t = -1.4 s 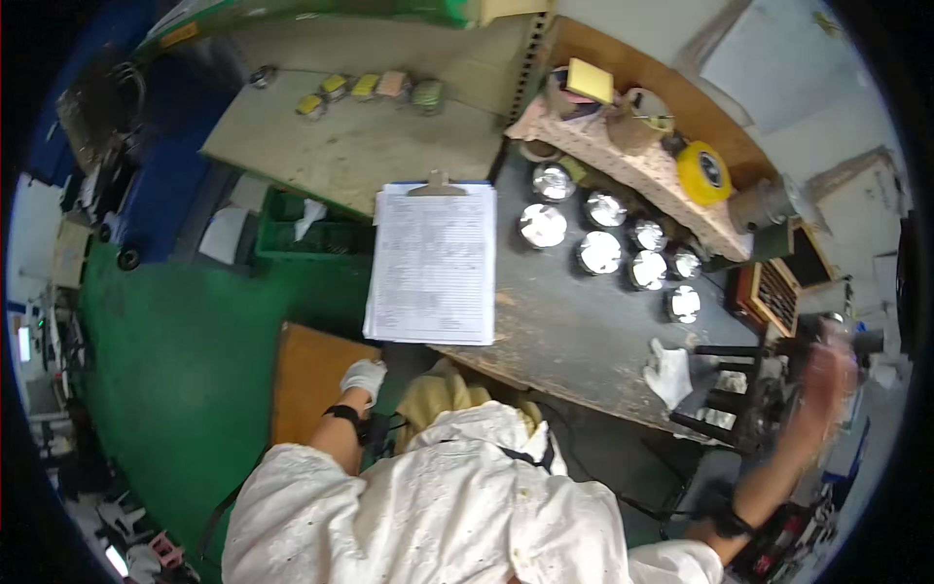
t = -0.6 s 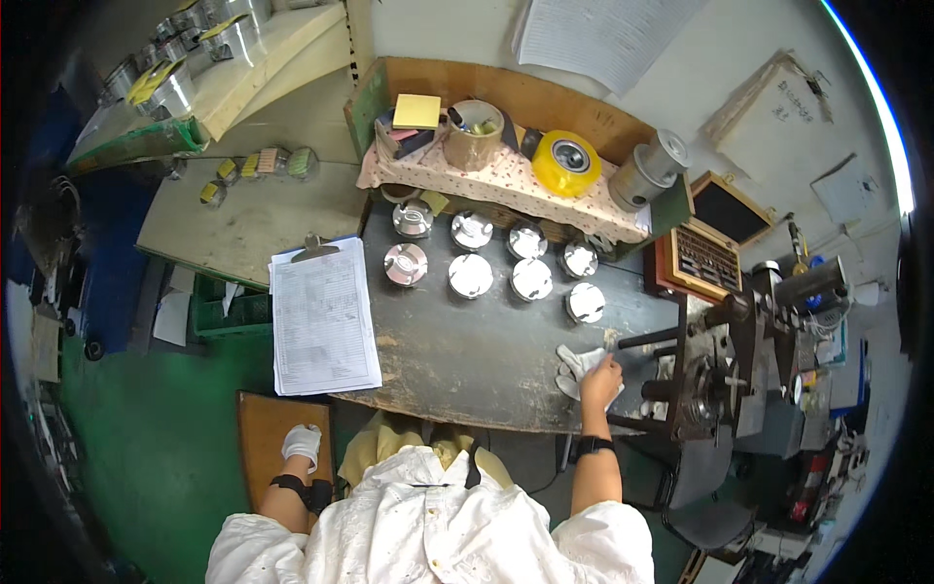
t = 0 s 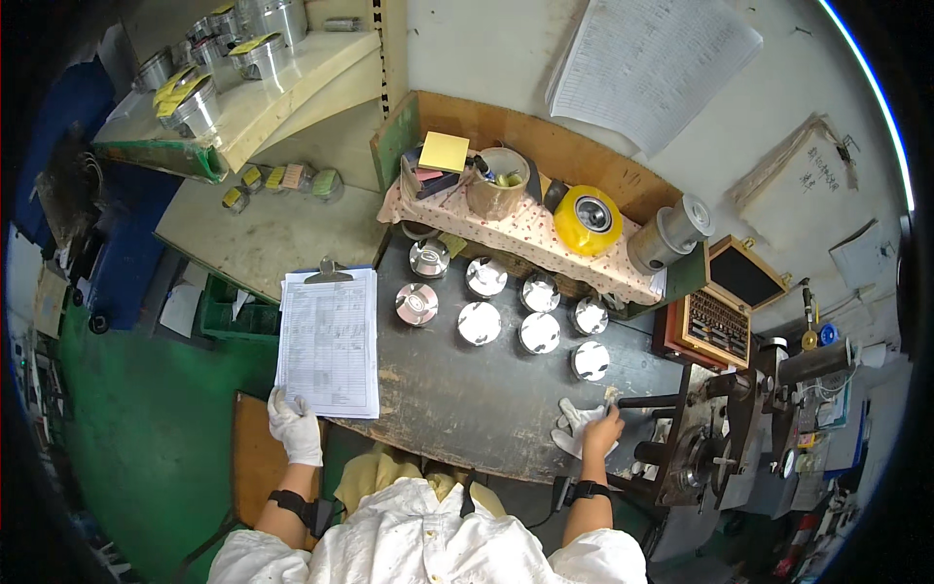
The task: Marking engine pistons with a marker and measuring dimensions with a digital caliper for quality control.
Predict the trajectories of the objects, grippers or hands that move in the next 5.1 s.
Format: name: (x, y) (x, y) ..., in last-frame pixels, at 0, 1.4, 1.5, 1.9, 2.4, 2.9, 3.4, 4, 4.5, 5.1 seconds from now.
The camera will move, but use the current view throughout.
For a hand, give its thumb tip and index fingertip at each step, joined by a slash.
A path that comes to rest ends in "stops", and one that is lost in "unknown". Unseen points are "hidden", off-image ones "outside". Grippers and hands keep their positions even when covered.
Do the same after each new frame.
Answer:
blue and white marker: (487, 174) (492, 157) (492, 154) (461, 278) (437, 361) (486, 384) (512, 392) (612, 416) (594, 443) (575, 447)
black marker cap: hidden hidden hidden hidden hidden hidden hidden (466, 387) (451, 368) (452, 368)
left hand: (298, 401)/(280, 390) (400, 361)/(377, 330) (400, 361)/(377, 329) (397, 356)/(376, 329) (442, 406)/(445, 406) (450, 421)/(436, 413) (465, 423)/(453, 418) (469, 396)/(448, 392) (454, 365)/(436, 349) (449, 271)/(432, 245)
right hand: (596, 423)/(614, 407) (497, 167)/(502, 154) (498, 161)/(505, 149) (453, 288)/(461, 276) (454, 394)/(451, 389) (480, 369)/(469, 389) (513, 375)/(497, 395) (624, 403)/(598, 409) (604, 430)/(583, 437) (578, 432)/(559, 441)

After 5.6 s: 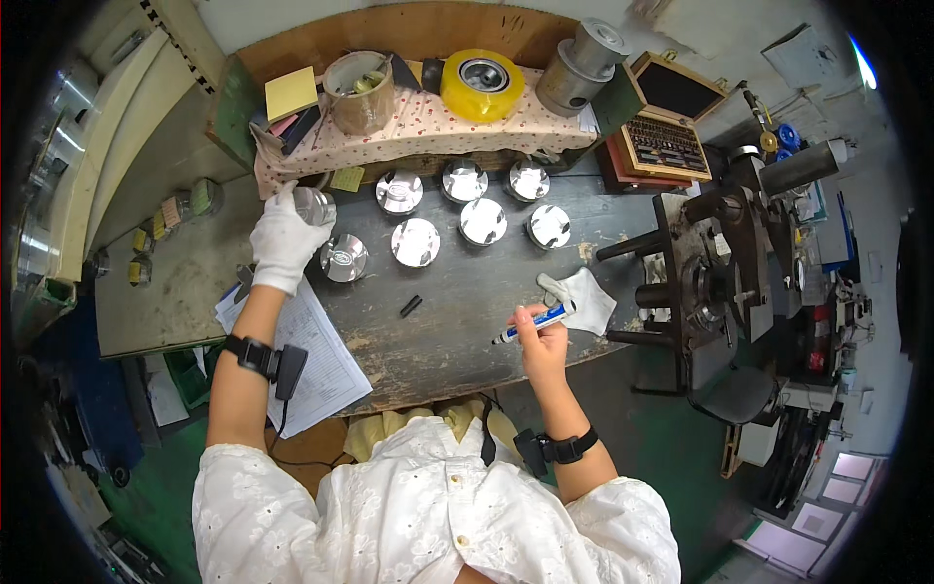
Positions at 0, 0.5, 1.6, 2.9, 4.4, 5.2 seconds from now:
blue and white marker: (534, 323) (513, 323) (469, 384) (472, 368) (403, 419) (362, 412)
silver engine piston: (311, 209) (326, 308) (376, 374) (371, 369) (359, 420) (330, 412)
green divided plastic crate: (191, 380) (191, 380) (191, 380) (191, 380) (191, 380) (235, 326)
left hand: (328, 220)/(288, 184) (285, 284)/(324, 271) (326, 356)/(378, 327) (323, 349)/(367, 318) (266, 431)/(277, 415) (287, 344)/(286, 345)
right hand: (515, 313)/(510, 325) (492, 319)/(486, 323) (398, 358)/(417, 354) (413, 341)/(445, 356) (386, 419)/(379, 413) (328, 395)/(342, 404)

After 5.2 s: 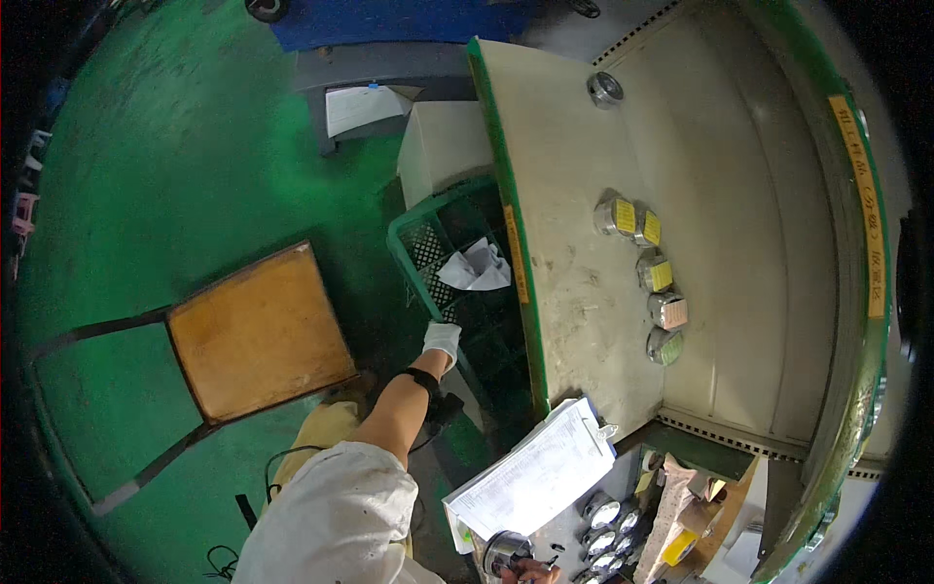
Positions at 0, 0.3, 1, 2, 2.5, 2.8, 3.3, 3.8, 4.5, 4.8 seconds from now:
blue and white marker: (525, 582) (520, 571) (391, 535) (394, 466) (375, 466) (372, 494) outside outside outside outside
silver engine piston: (506, 555) (498, 542) (367, 516) (380, 446) (363, 446) (347, 461) (341, 557) outside (642, 571) (641, 563)
green divided plastic crate: (470, 285) (431, 298) (249, 375) (270, 335) (267, 338) (273, 329) stops
left hand: (439, 341)/(433, 332) (412, 355)/(410, 356) (278, 414)/(280, 418) (299, 378)/(301, 377) (304, 388)/(306, 391) (312, 414)/(344, 423) (333, 518)/(388, 519) (596, 567)/(606, 559) (646, 543)/(642, 552) (648, 533)/(639, 544)
right hand: (539, 564)/(527, 569) (533, 557)/(515, 562) (378, 517)/(380, 515) (387, 458)/(386, 450) (369, 461)/(370, 451) (358, 483)/(357, 472) (355, 581)/(367, 576) outside (655, 571)/outside (656, 571)/outside

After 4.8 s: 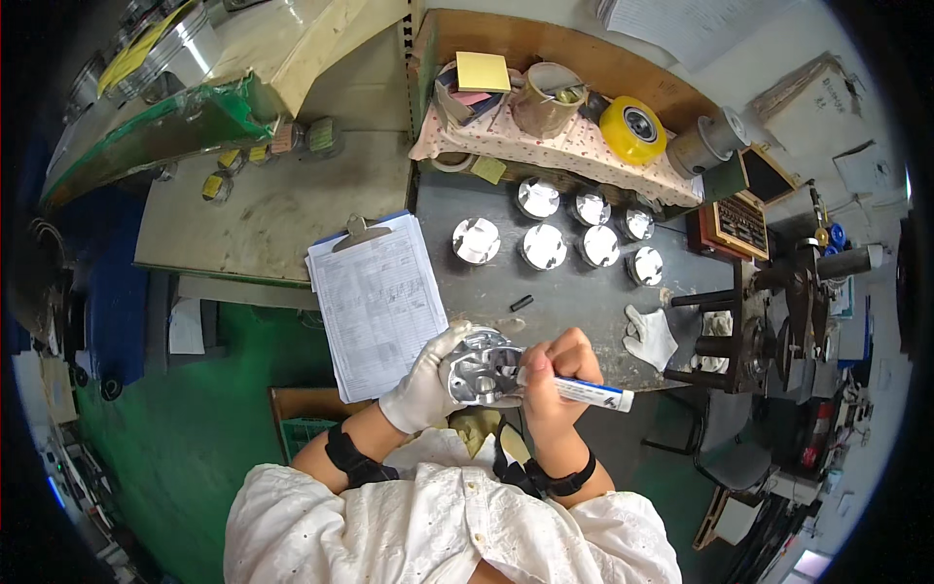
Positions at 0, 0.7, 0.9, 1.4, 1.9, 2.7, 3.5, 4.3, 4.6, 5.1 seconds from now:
blue and white marker: (575, 390) (479, 378) (460, 364) (473, 353) (542, 385) (635, 345) (639, 375) (673, 365) (651, 358) (655, 406)
silver engine piston: (483, 369) (444, 354) (427, 343) (436, 333) stops
silver engine piston: (537, 199) (537, 199) (537, 199) (537, 199) (533, 195) (525, 293) (552, 329) (539, 319) (540, 324) (579, 360)
left hand: (458, 326)/(500, 331) (435, 319)/(464, 331) (399, 317)/(415, 322) (453, 251)/(443, 240) (550, 216)/(529, 190) (477, 251)/(525, 248) (497, 291)/(557, 294) (490, 269)/(553, 269) (486, 277)/(546, 272) (537, 331)/(572, 295)
right hand: (528, 357)/(552, 377) (444, 383)/(464, 350) (432, 369)/(446, 339) (444, 352)/(461, 330) (521, 370)/(538, 361) (591, 308)/(619, 316) (596, 320)/(621, 353) (672, 339)/(662, 338) (621, 340)/(640, 325) (598, 372)/(630, 375)

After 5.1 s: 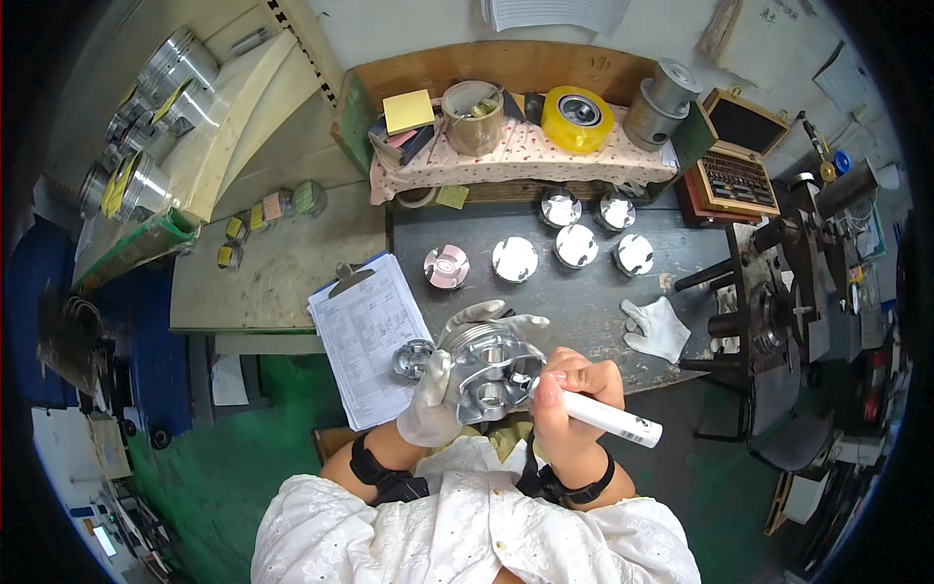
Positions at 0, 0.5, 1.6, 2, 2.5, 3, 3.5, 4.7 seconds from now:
blue and white marker: (595, 413) (594, 421) (576, 415) (577, 417) (618, 400) (633, 389) (579, 346) (547, 336)
silver engine piston: (492, 372) (484, 380) (480, 370) (479, 367) (472, 362) (488, 354) (500, 370) (431, 416)
left hand: (435, 349)/(497, 308) (424, 364)/(493, 314) (415, 342)/(485, 304) (412, 339)/(485, 305) (414, 318)/(491, 301) (485, 348)/(484, 317) (519, 383)/(501, 340) (412, 404)/(436, 383)
right hand: (522, 382)/(561, 382) (518, 386)/(559, 389) (500, 377)/(543, 379) (499, 375)/(541, 382) (585, 374)/(603, 370) (601, 363)/(619, 363) (566, 334)/(568, 319) (485, 364)/(480, 353)

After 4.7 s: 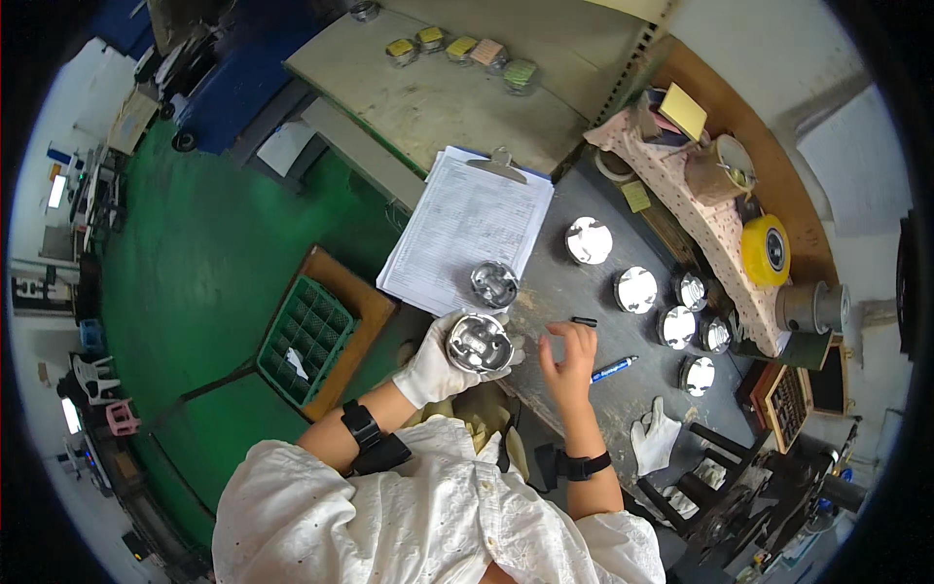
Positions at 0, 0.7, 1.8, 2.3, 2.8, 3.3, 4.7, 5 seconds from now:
silver engine piston: (493, 285) (510, 276) (329, 323) (346, 326) (340, 322) (340, 322) hidden hidden
silver engine piston: (479, 343) (320, 379) (322, 381) (331, 349) (342, 344) (347, 349) hidden hidden
left hand: (464, 315)/(502, 319) (302, 349)/(326, 349) (316, 384)/(324, 381) (326, 356)/(332, 360) (339, 356)/(342, 360) (345, 356)/(351, 364) (478, 304)/(467, 311) (675, 330)/(668, 291)
right hand: (544, 341)/(552, 330) (522, 285)/(530, 235) (342, 326)/(329, 311) (359, 331)/(341, 315) (346, 331)/(336, 316) (337, 369)/(333, 355) (480, 397)/(483, 387) (563, 422)/(566, 413)

